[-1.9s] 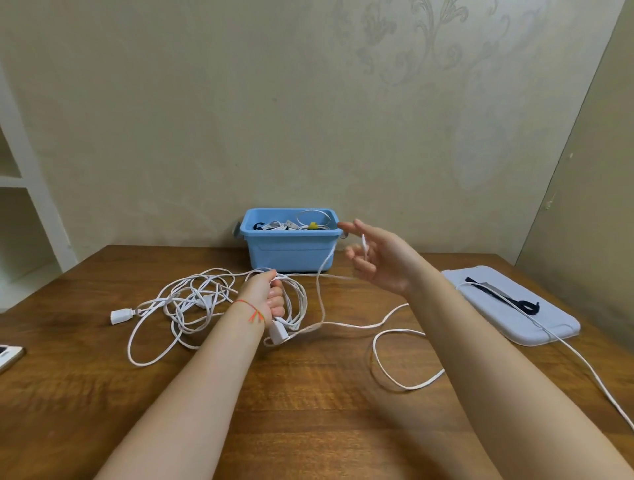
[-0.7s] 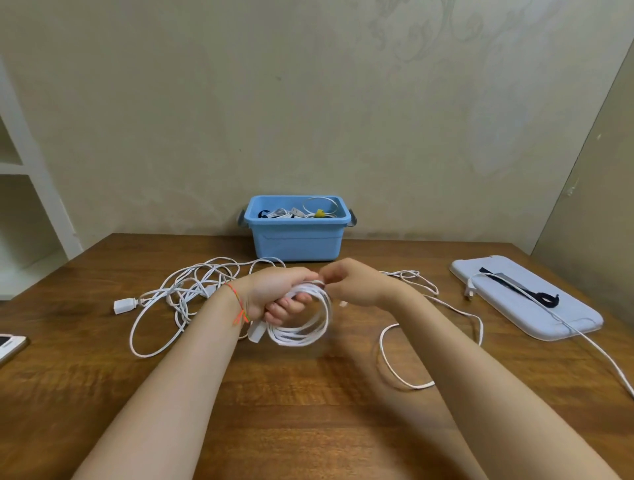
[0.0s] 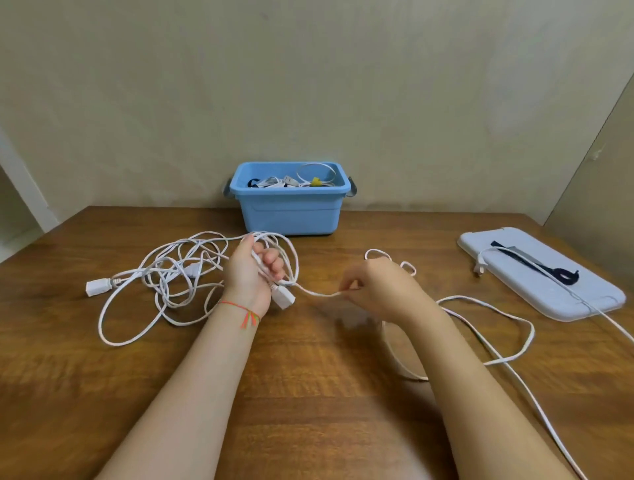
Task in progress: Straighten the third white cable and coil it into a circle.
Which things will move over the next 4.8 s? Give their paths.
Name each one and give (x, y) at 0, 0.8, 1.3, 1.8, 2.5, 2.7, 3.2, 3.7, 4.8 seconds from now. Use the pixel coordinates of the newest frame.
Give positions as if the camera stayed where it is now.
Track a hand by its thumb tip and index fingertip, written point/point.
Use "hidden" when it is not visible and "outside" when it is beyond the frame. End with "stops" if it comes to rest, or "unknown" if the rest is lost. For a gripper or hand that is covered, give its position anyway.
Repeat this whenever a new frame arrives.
white extension cable: (282, 261) (324, 315) (313, 285) (268, 266) (316, 281) (288, 265) (275, 263) (329, 314) (276, 269)
left hand: (253, 236)/(259, 250) (337, 270)/(331, 292) (285, 246)/(274, 267) (227, 250)/(235, 262) (283, 236)/(278, 264) (245, 238)/(248, 258) (243, 233)/(251, 250) (334, 265)/(321, 287) (235, 239)/(241, 261)
right hand: (349, 289)/(342, 291) (319, 281)/(341, 270) (361, 276)/(377, 281) (376, 249)/(403, 268) (355, 262)/(344, 268) (362, 258)/(362, 274) (340, 294)/(342, 299) (319, 276)/(352, 276) (352, 270)/(358, 280)

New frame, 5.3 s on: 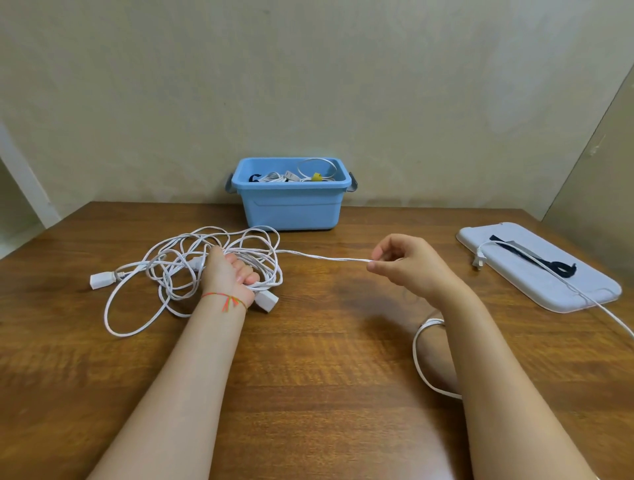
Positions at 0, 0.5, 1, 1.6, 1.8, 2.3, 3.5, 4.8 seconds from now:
white extension cable: (263, 263) (285, 258) (282, 259) (291, 252) (298, 226) (326, 298) (314, 280) (320, 292)
left hand: (226, 246)/(239, 255) (238, 222)/(258, 249) (243, 225)/(261, 247) (277, 220)/(289, 245) (307, 228)/(312, 258) (339, 256)/(329, 283) (315, 244)/(302, 262) (318, 239)/(307, 276)
right hand: (368, 264)/(374, 263) (365, 261)/(362, 273) (339, 258)/(348, 259) (334, 288)/(329, 291) (315, 289)/(313, 299) (336, 281)/(338, 267) (334, 255)/(327, 240) (353, 238)/(346, 251)

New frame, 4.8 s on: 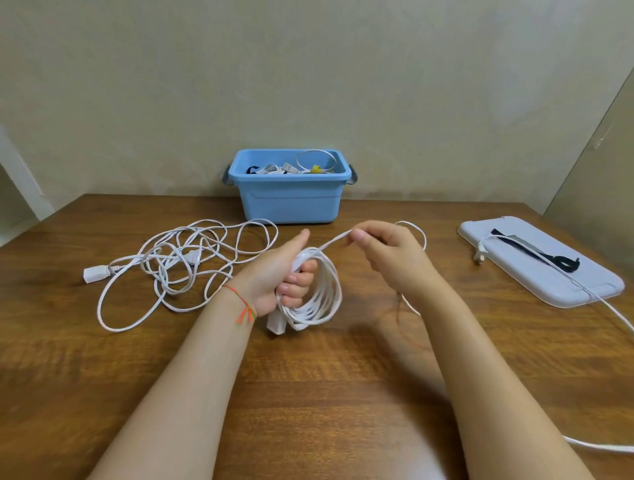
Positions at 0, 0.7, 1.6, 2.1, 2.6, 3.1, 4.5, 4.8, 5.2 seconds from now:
white extension cable: (319, 287) (275, 245) (321, 267) (316, 264) (320, 282) (287, 264) (339, 270) (344, 261) (343, 275)
left hand: (317, 232)/(306, 270) (229, 221)/(246, 232) (339, 275)/(324, 279) (317, 234)/(315, 249) (311, 235)/(291, 257) (280, 237)/(277, 246) (334, 220)/(318, 251) (329, 222)/(323, 247) (330, 227)/(311, 259)
right hand: (353, 231)/(346, 245) (350, 269)/(354, 271) (341, 270)/(347, 268) (340, 260)/(340, 273) (372, 242)/(376, 257) (384, 258)/(370, 258) (351, 211)/(353, 223) (353, 228)/(343, 230) (348, 236)/(342, 240)

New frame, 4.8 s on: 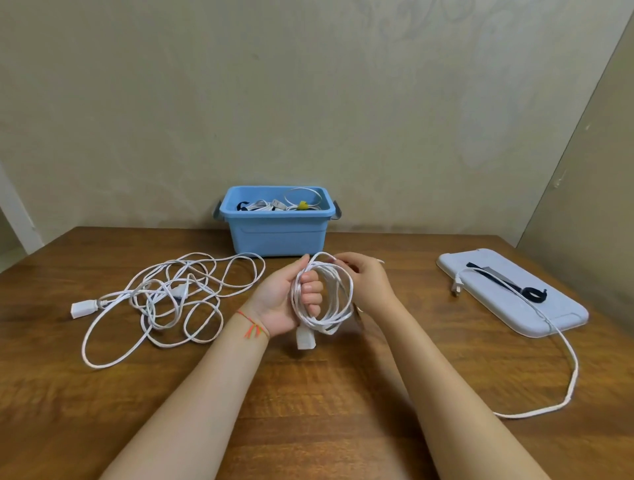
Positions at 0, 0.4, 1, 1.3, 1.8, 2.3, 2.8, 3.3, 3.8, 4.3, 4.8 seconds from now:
white extension cable: (327, 295) (326, 308) (265, 286) (278, 279) (302, 306) (305, 298) (277, 288) (276, 283) (307, 293) (274, 283) (299, 288)
left hand: (312, 258)/(306, 282) (313, 263)/(295, 293) (233, 254)/(253, 262) (262, 246)/(271, 270) (313, 259)/(307, 292) (308, 272)/(304, 286) (272, 266)/(272, 276) (267, 263)/(268, 272) (305, 268)/(304, 278) (267, 259)/(270, 276) (298, 265)/(295, 280)
right hand: (335, 263)/(326, 265) (330, 271)/(325, 274) (363, 278)/(373, 292) (318, 304)/(323, 310) (301, 299)/(312, 289) (362, 255)/(359, 267) (338, 279)/(342, 297) (415, 269)/(421, 260) (313, 285)/(313, 289) (376, 276)/(365, 278) (316, 282)/(319, 275)

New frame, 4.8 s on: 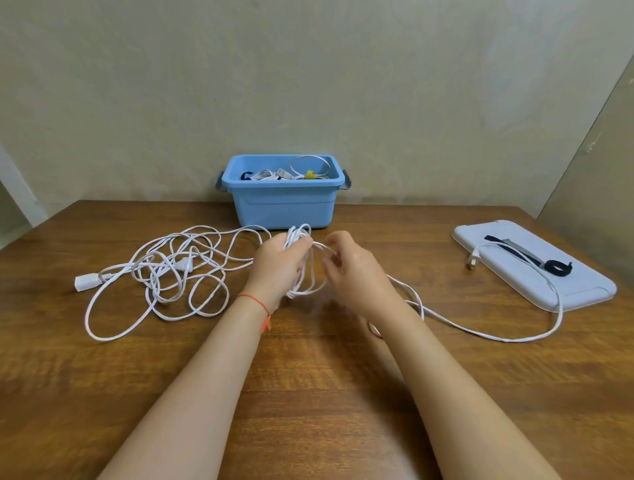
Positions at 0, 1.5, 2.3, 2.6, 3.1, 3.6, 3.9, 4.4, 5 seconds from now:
white extension cable: (307, 261) (279, 241) (299, 249) (302, 256) (325, 297) (268, 253) (274, 242) (284, 244) (340, 295)
left hand: (306, 236)/(303, 252) (255, 213)/(263, 225) (338, 275)/(306, 276) (319, 258)/(300, 277) (336, 261)/(303, 284) (227, 234)/(239, 250) (240, 219)/(253, 233) (281, 217)/(295, 237) (338, 250)/(319, 273)
right hand: (325, 255)/(328, 247) (369, 258)/(358, 271) (375, 267)/(379, 262) (359, 248)/(364, 234) (385, 243)/(396, 251) (381, 245)/(379, 252) (370, 269)/(378, 277) (312, 283)/(316, 295) (352, 235)/(351, 241)

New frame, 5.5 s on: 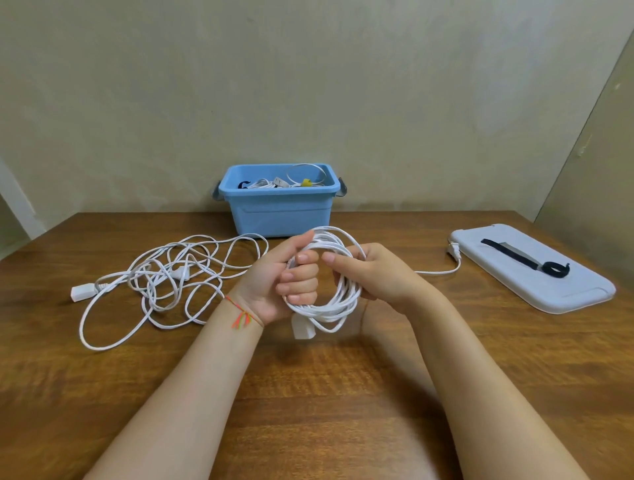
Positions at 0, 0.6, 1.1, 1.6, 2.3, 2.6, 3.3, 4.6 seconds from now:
white extension cable: (329, 279) (274, 263) (303, 257) (320, 278) (320, 261) (314, 261) (304, 265) (432, 300)
left hand: (317, 235)/(303, 262) (240, 236)/(247, 255) (304, 227)/(310, 248) (326, 242)/(326, 270) (279, 212)/(286, 252) (295, 222)/(281, 253) (297, 236)/(295, 250) (451, 258)/(448, 275)
right hand: (325, 256)/(341, 276) (373, 253)/(377, 256) (308, 300)/(313, 303) (338, 255)/(337, 244) (334, 236)/(318, 252) (334, 228)/(298, 255) (313, 247)/(305, 261) (452, 259)/(460, 248)

